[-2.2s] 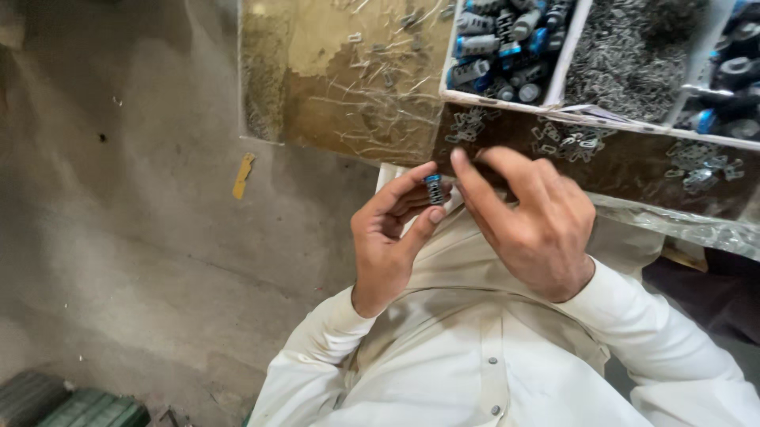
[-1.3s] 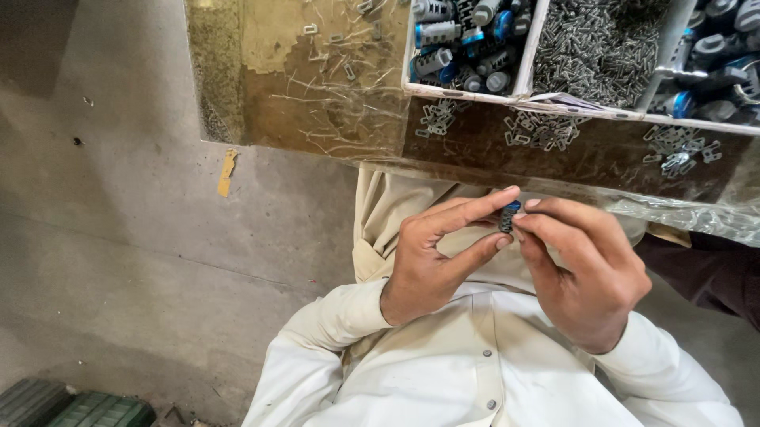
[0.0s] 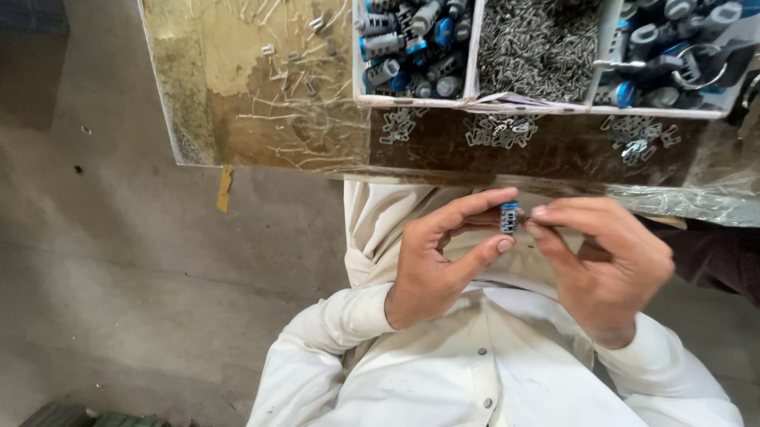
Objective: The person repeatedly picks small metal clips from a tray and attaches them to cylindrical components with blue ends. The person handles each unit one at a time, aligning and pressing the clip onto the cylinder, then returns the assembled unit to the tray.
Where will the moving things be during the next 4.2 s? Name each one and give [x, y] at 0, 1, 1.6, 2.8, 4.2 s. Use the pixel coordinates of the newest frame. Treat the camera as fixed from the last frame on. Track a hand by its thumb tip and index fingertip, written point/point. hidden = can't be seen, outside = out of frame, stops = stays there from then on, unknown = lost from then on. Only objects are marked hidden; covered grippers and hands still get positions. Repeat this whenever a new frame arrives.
grey lock cylinder with blue end: [508, 218] [434, 202] [441, 202] [478, 208] [496, 214]
left hand: [506, 248]/[508, 193] [435, 229]/[428, 178] [444, 226]/[436, 175] [477, 237]/[478, 183] [481, 236]/[495, 194]
right hand: [534, 219]/[546, 206] [450, 217]/[433, 193] [466, 208]/[464, 191] [532, 187]/[528, 167] [506, 217]/[519, 195]

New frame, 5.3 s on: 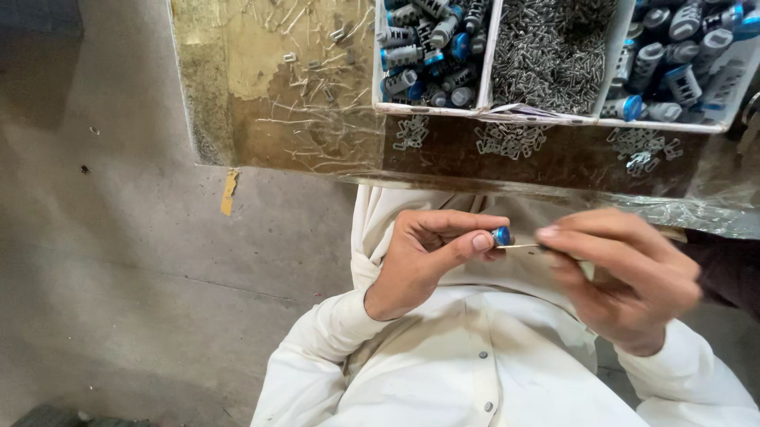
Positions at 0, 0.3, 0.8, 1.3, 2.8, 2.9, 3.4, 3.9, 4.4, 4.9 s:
grey lock cylinder with blue end: [499, 237] [500, 236] [490, 252] hidden hidden hidden hidden hidden hidden hidden
black-headed keys on a ring: [544, 247] [547, 238] [516, 259] hidden hidden hidden hidden hidden hidden hidden
grey lock cylinder with blue end: hidden hidden hidden hidden outside outside outside [557, 10] stops
left hand: [484, 240]/[500, 223] [484, 238]/[502, 222] [476, 238]/[479, 201] [463, 215]/[477, 185] [540, 29]/outside [539, 36]/outside [537, 41]/outside [544, 46]/outside stops
right hand: [545, 238]/[553, 221] [561, 237]/[565, 222] [500, 266]/[495, 239] [473, 94]/[482, 53] [562, 63]/[588, 32] [557, 62]/[586, 33] [579, 21]/[597, 18] [591, 43]/[603, 42] [604, 42]/[608, 51] [589, 47]/[604, 50]

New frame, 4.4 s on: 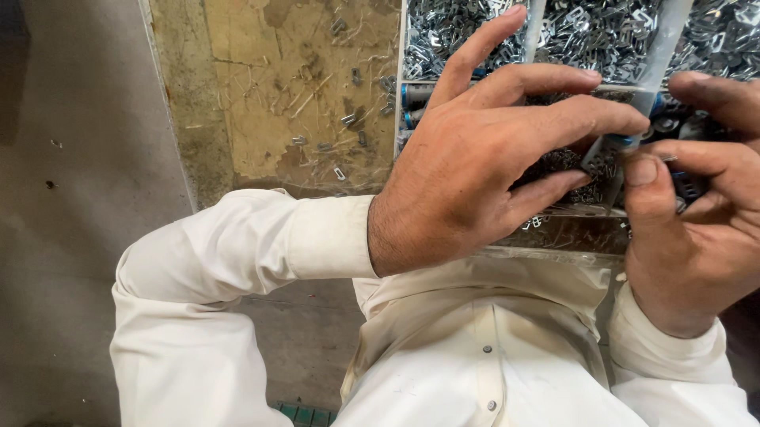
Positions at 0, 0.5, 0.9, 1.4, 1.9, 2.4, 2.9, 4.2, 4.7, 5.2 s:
grey lock cylinder with blue end: [609, 153] [603, 151] [601, 146] [603, 149] [607, 137] [602, 144] [605, 157] [605, 165] [607, 159] [613, 167]
left hand: [578, 181]/[641, 120] [580, 182]/[638, 118] [575, 174]/[636, 111] [580, 175]/[641, 109] [585, 160]/[644, 103] [579, 175]/[633, 109] [580, 176]/[639, 123] [572, 169]/[637, 137] [585, 193]/[636, 121] [590, 202]/[643, 130]
right hand: [640, 163]/[642, 166] [622, 160]/[636, 155] [616, 174]/[631, 158] [608, 168]/[631, 164] [580, 186]/[605, 158] [597, 176]/[619, 163] [595, 174]/[620, 176] [609, 176]/[635, 171] [636, 190]/[646, 187] [630, 178]/[644, 172]

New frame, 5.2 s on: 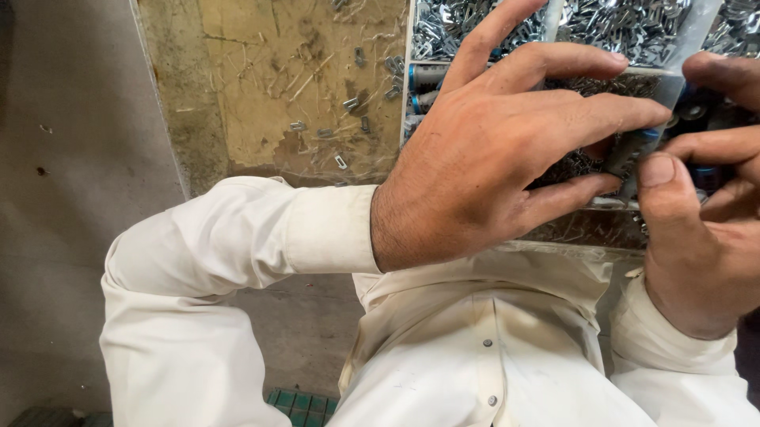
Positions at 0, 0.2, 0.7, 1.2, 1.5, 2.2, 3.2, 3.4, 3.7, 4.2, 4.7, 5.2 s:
grey lock cylinder with blue end: [634, 148] [635, 148] [593, 297] [568, 388] [546, 361] [533, 338] [431, 272] [432, 276] [469, 284] [512, 301] [518, 310] [515, 304]
black-headed keys on a ring: hidden hidden hidden hidden outside [723, 208] stops
left hand: [606, 187]/[669, 107] [599, 187]/[656, 111] [556, 194]/[629, 157] [559, 408]/[572, 368] [539, 380]/[551, 340] [532, 361]/[541, 319] [442, 296]/[426, 254] [442, 297]/[427, 255] [474, 308]/[464, 261] [508, 325]/[510, 276] [512, 329]/[523, 290] [512, 326]/[516, 283]
right hand: [648, 161]/[662, 156] [645, 165]/[659, 165] [665, 209]/[674, 189] outside outside [712, 288]/[733, 284] [470, 265]/[461, 248] [470, 270]/[467, 260] [494, 292]/[500, 286] [544, 324]/[554, 312] [527, 310]/[542, 300] [559, 292]/[569, 283]

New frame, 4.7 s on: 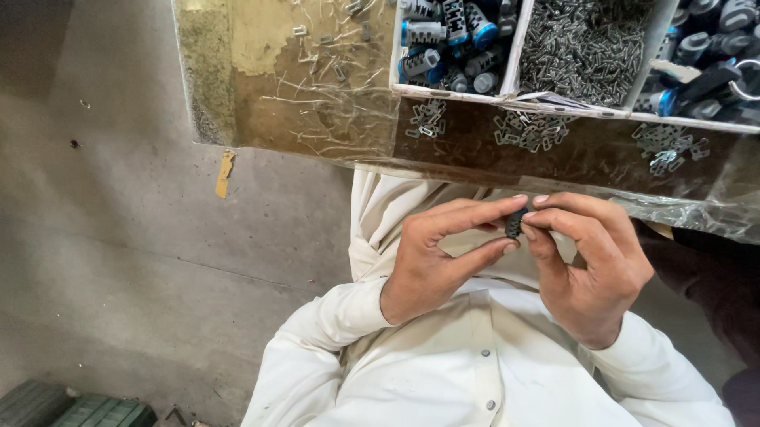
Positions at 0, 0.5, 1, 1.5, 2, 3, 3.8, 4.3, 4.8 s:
grey lock cylinder with blue end: [514, 223] [511, 221] [508, 212] [508, 211] [508, 207] [528, 216] [526, 220] [516, 208] [522, 212]
left hand: [507, 250]/[519, 196] [507, 248]/[513, 196] [506, 241]/[508, 190] [507, 239]/[506, 186] [507, 236]/[506, 184] [521, 244]/[527, 189] [521, 247]/[528, 194] [513, 239]/[514, 184] [518, 243]/[520, 187]
right hand: [524, 224]/[540, 213] [558, 192]/[569, 178] [563, 184]/[566, 156] [563, 177]/[564, 153] [570, 194]/[576, 165] [553, 220]/[565, 208] [540, 223]/[551, 206] [581, 189]/[588, 157] [562, 229]/[572, 216]

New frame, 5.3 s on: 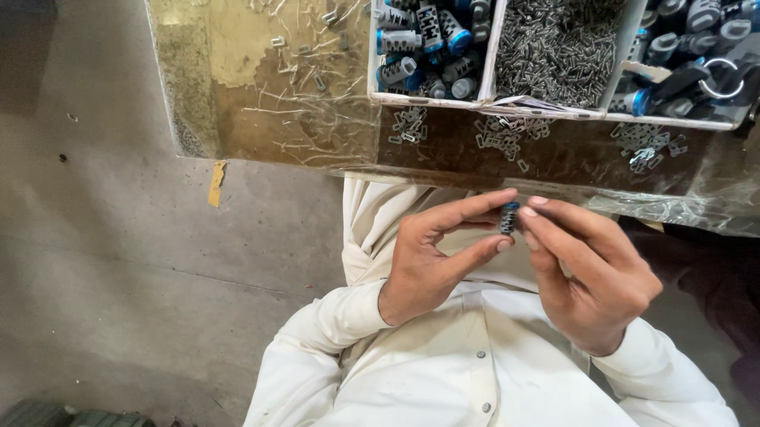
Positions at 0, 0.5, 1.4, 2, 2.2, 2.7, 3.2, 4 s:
grey lock cylinder with blue end: [508, 218] [495, 213] [485, 212] [437, 195] [475, 205] [492, 213] [502, 220] [528, 226]
left hand: [503, 247]/[508, 193] [495, 241]/[493, 187] [479, 239]/[478, 188] [446, 223]/[435, 173] [476, 235]/[472, 180] [488, 241]/[491, 186] [502, 247]/[504, 194] [523, 254]/[530, 201]
right hand: [533, 227]/[538, 208] [520, 218]/[526, 203] [505, 216]/[502, 193] [476, 201]/[470, 182] [495, 214]/[495, 197] [503, 225]/[514, 213] [603, 211]/[608, 189] [556, 243]/[565, 231]

